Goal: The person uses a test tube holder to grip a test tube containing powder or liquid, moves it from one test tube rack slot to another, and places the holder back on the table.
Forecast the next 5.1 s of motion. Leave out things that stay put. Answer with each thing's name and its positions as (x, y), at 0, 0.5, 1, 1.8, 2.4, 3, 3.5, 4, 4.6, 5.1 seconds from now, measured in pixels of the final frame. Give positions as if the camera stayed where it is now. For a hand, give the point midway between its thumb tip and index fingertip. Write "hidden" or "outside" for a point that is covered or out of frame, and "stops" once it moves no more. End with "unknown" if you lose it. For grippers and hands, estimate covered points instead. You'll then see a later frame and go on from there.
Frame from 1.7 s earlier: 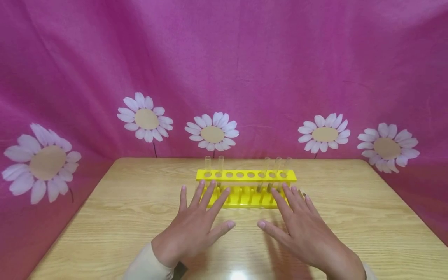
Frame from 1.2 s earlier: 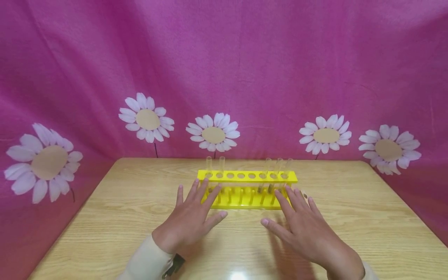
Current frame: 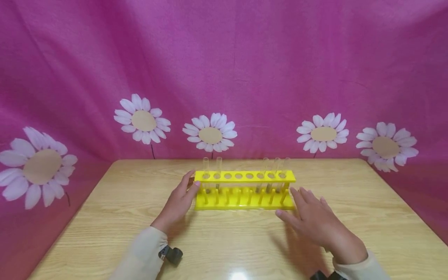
wooden test tube holder: (304, 198) (304, 198) (304, 198) (309, 203) (308, 204) (310, 204) (312, 195) (316, 183) (320, 169) (308, 160)
right hand: (284, 197) (290, 198) (304, 199) (309, 212) (311, 212) (315, 211) (315, 204) (320, 190) (319, 179) (308, 174)

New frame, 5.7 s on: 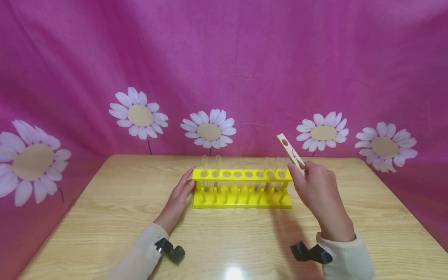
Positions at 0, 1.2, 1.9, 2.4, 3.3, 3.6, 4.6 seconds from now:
wooden test tube holder: (297, 159) (276, 169) (273, 173) (270, 178) stops
right hand: (292, 169) (275, 184) (274, 187) (271, 190) stops

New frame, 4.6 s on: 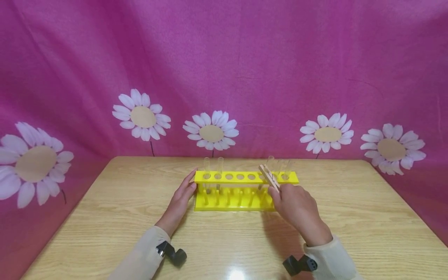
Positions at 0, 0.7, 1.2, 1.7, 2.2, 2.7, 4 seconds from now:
wooden test tube holder: (273, 181) (275, 174) (274, 170) (273, 168) (269, 169) (265, 172) (261, 179)
glass test tube with dark powder: (265, 173) (267, 162) (267, 159) (266, 156) (262, 158) (258, 161) (254, 170)
right hand: (274, 194) (276, 187) (275, 185) (274, 184) (270, 186) (267, 188) (265, 193)

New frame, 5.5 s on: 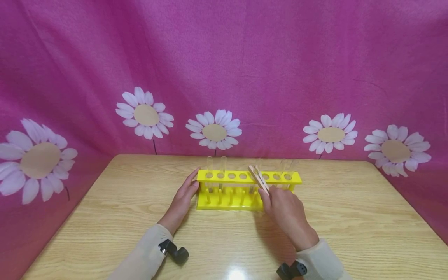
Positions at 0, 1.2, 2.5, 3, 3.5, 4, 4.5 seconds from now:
wooden test tube holder: (262, 183) (264, 178) (268, 171) (272, 169) (277, 167) (283, 166) (298, 164)
right hand: (266, 195) (267, 192) (271, 188) (275, 186) (277, 182) (282, 180) (293, 175)

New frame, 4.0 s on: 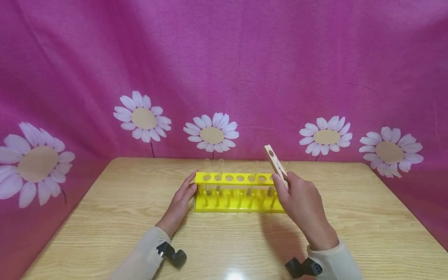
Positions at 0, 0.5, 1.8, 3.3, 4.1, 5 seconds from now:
wooden test tube holder: (279, 168) (294, 166) (322, 181) (319, 205) stops
right hand: (279, 182) (289, 177) (323, 184) (320, 209) stops

